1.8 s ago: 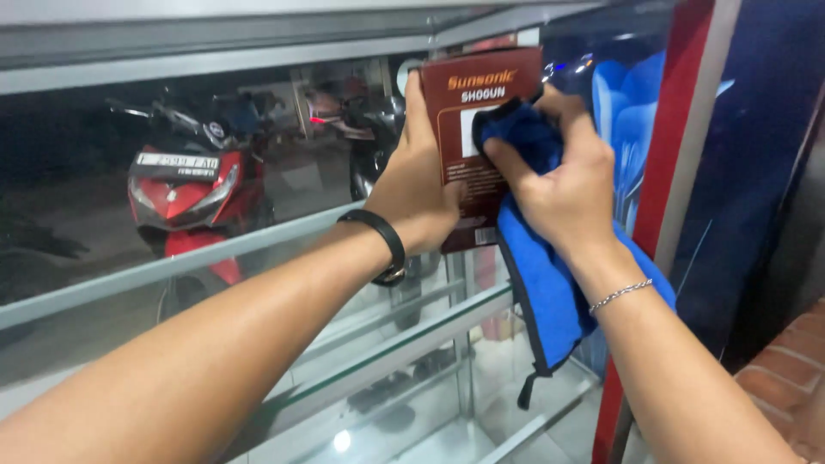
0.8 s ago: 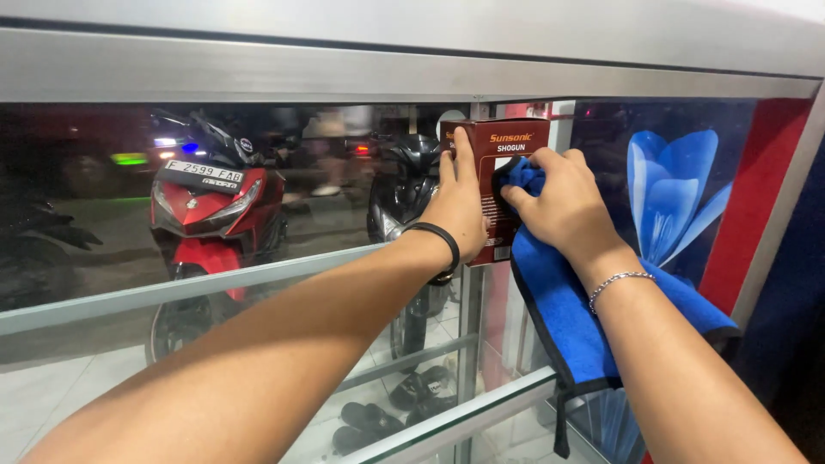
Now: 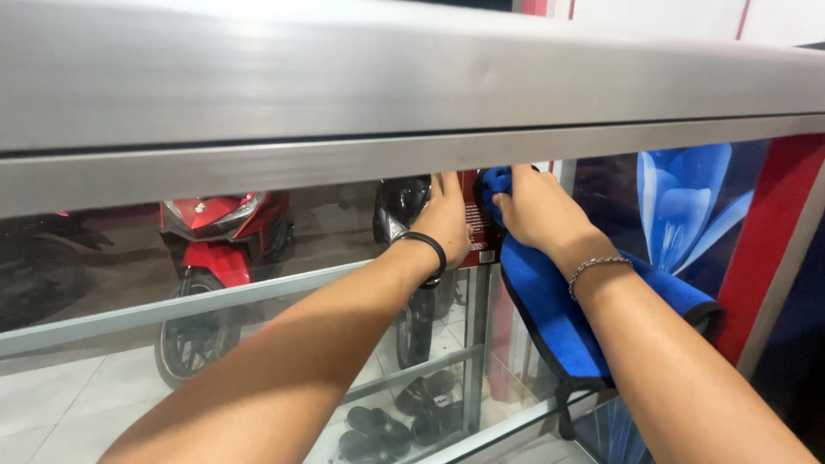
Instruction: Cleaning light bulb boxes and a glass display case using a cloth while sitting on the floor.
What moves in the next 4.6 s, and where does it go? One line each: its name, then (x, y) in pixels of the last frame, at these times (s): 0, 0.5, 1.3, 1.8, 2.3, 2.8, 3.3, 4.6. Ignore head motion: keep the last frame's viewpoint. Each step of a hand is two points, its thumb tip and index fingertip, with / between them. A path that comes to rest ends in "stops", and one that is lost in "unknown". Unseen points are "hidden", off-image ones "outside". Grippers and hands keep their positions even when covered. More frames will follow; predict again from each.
maroon Sunsonic Shogun bulb box: (478, 213) (484, 191) (476, 244) (476, 244) (476, 244) hidden hidden hidden
blue cloth with black trim: (554, 296) (560, 307) (583, 366) outside hidden hidden hidden hidden
left hand: (473, 234)/(449, 157) (470, 246)/(445, 151) (502, 305)/(490, 219) outside/(589, 393) unknown
right hand: (503, 198)/(512, 170) (510, 194)/(511, 175) (535, 260)/(540, 231) (619, 451)/(609, 408) unknown

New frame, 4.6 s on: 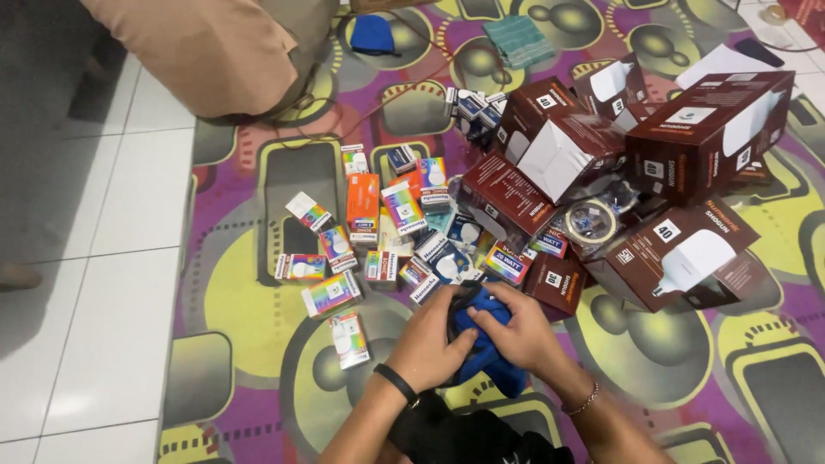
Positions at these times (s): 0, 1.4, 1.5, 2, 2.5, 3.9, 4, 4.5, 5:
blue cloth with black trim: (482, 338) (465, 295) (471, 291) (462, 312) (460, 321) (450, 302) stops
blue and white Hannochs Fortuner 18W bulb box: hidden (443, 306) (447, 309) (442, 331) (436, 327) (434, 326) (438, 326) (432, 319) (430, 312)
left hand: (472, 332)/(465, 290) (457, 323)/(439, 277) (459, 319)/(437, 280) (454, 339)/(436, 302) (447, 351)/(420, 308) (435, 314)/(403, 274) (441, 317)/(409, 277) (436, 316)/(405, 281) (433, 314)/(394, 276)
right hand: (475, 311)/(470, 288) (463, 306)/(448, 288) (450, 296)/(448, 275) (449, 312)/(442, 298) (451, 308)/(444, 289) (448, 324)/(439, 299) stops

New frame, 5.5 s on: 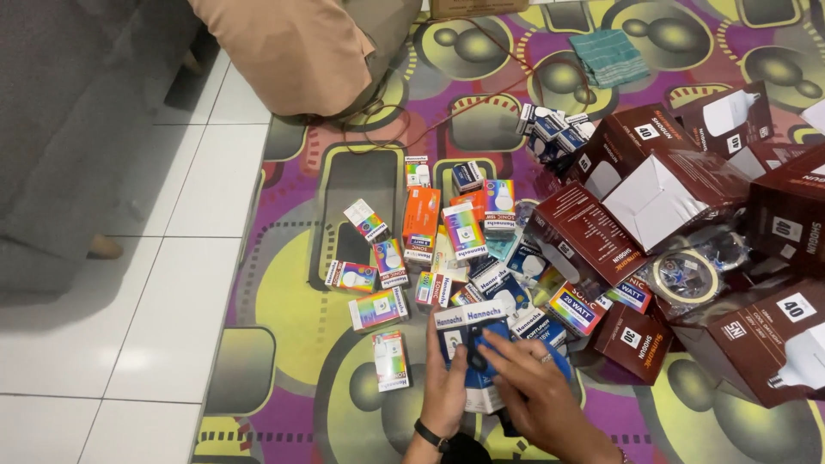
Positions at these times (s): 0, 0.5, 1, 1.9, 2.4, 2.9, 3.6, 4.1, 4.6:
blue cloth with black trim: (492, 348) (484, 344) (505, 351) (517, 343) (505, 340) (530, 333) (527, 360) (523, 359) (520, 354)
blue and white Hannochs Fortuner 18W bulb box: (473, 356) (467, 362) (475, 371) (486, 358) (490, 361) (498, 357) (481, 344) (491, 347) (491, 353)
left hand: (460, 344)/(438, 306) (455, 350)/(431, 313) (464, 357)/(443, 318) (488, 368)/(445, 315) (501, 372)/(465, 318) (506, 367)/(465, 307) (488, 380)/(456, 318) (482, 383)/(470, 327) (480, 393)/(480, 335)
right hand: (495, 376)/(481, 345) (486, 372)/(472, 343) (494, 358)/(489, 327) (506, 361)/(502, 329) (501, 362)/(500, 332) (524, 342)/(521, 314) (516, 342)/(509, 317) (506, 336)/(502, 312) (508, 335)/(500, 316)

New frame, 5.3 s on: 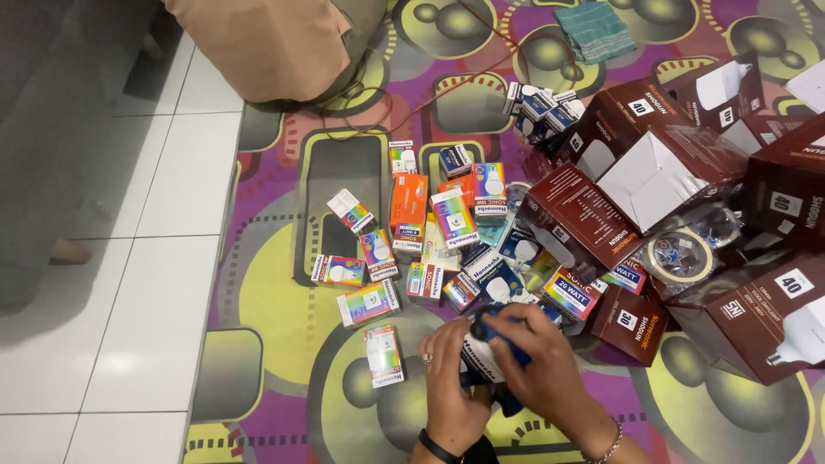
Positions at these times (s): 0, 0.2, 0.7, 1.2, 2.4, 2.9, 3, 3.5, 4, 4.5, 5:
blue cloth with black trim: (505, 338) (507, 349) (508, 358) (503, 351) (492, 354) (502, 348) (483, 358) (478, 349) (500, 334) (502, 344) (516, 336)
blue and white Hannochs Fortuner 18W bulb box: (481, 353) (473, 354) (471, 368) (465, 352) (454, 343) (467, 345) (464, 347) (459, 360) (472, 370) (471, 366) (488, 365)
left hand: (477, 387)/(471, 327) (475, 382)/(461, 322) (451, 351)/(442, 313) (449, 354)/(439, 317) (432, 343)/(442, 318) (441, 343)/(425, 309) (444, 353)/(421, 307) (456, 371)/(424, 314) (475, 387)/(443, 319) (466, 375)/(437, 313) (470, 370)/(443, 315)
right hand: (494, 339)/(484, 317) (491, 331)/(481, 314) (502, 340)/(482, 312) (506, 347)/(485, 314) (494, 371)/(477, 334) (491, 351)/(483, 333) (475, 372)/(463, 348) (467, 362)/(459, 338) (482, 344)/(472, 321) (475, 362)/(464, 335) (507, 349)/(498, 318)

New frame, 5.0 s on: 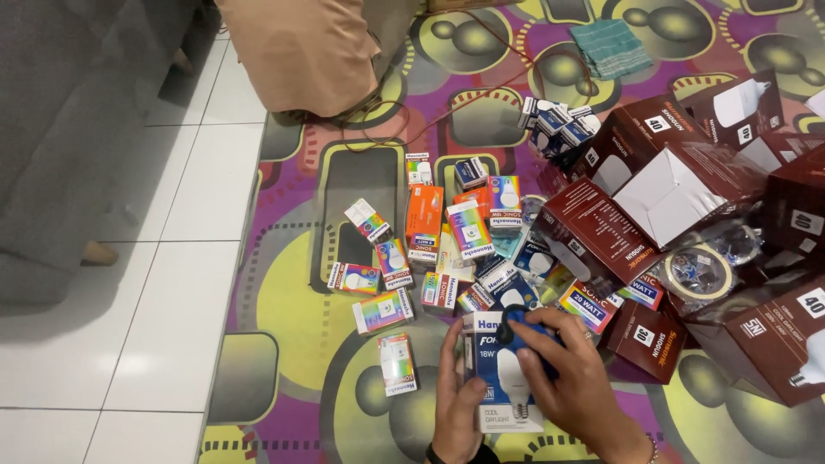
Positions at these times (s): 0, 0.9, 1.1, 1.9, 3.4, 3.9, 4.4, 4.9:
blue cloth with black trim: (531, 343) (510, 379) (531, 345) (525, 342) (509, 371) (505, 352) (509, 364) (509, 384)
blue and white Hannochs Fortuner 18W bulb box: (503, 371) (476, 360) (496, 363) (490, 363) (456, 339) (467, 340) (451, 328) (460, 343)
left hand: (485, 375)/(458, 322) (450, 368)/(435, 320) (470, 373)/(457, 320) (468, 352)/(463, 320) (456, 337)/(415, 302) (464, 344)/(422, 304) (456, 339)/(397, 312) (447, 352)/(409, 318)
right hand: (522, 355)/(513, 325) (509, 378)/(494, 353) (521, 332)/(508, 318) (508, 331)/(501, 309) (498, 372)/(489, 352) (492, 357)/(484, 333) (486, 378)/(478, 359) (512, 355)/(498, 347)

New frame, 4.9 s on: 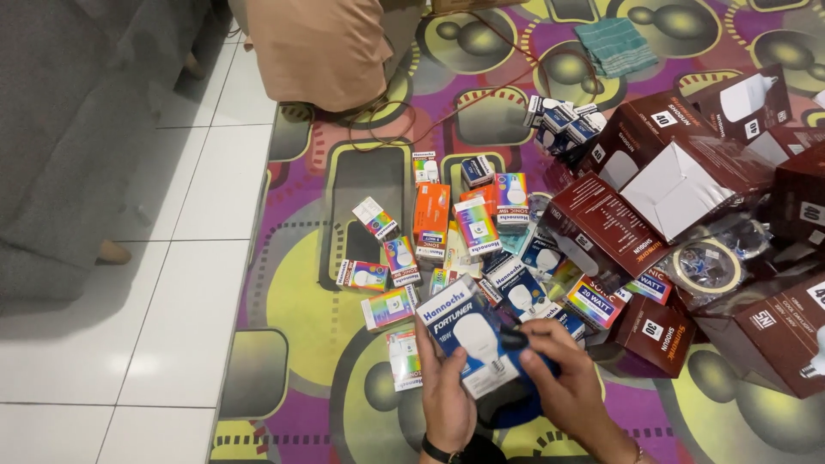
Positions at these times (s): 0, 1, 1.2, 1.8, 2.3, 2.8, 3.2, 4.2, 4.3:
blue cloth with black trim: (518, 380) (526, 333) (513, 335) (507, 334) (504, 389) (496, 360) (506, 340) (520, 343) (515, 338)
blue and white Hannochs Fortuner 18W bulb box: (468, 340) (489, 360) (486, 362) (483, 363) (451, 356) (466, 375) (469, 374) (486, 353) (486, 352)
left hand: (456, 349)/(417, 316) (476, 366)/(463, 321) (479, 363)/(464, 325) (478, 360)/(435, 309) (443, 360)/(415, 318) (443, 361)/(440, 328) (451, 352)/(449, 330) (488, 384)/(469, 328) (491, 377)/(470, 329)
right hand: (521, 351)/(506, 343) (514, 330)/(509, 306) (500, 337)/(494, 311) (495, 338)/(487, 312) (493, 396)/(477, 369) (488, 369)/(475, 336) (498, 346)/(485, 318) (501, 327)/(500, 313) (494, 330)/(493, 318)

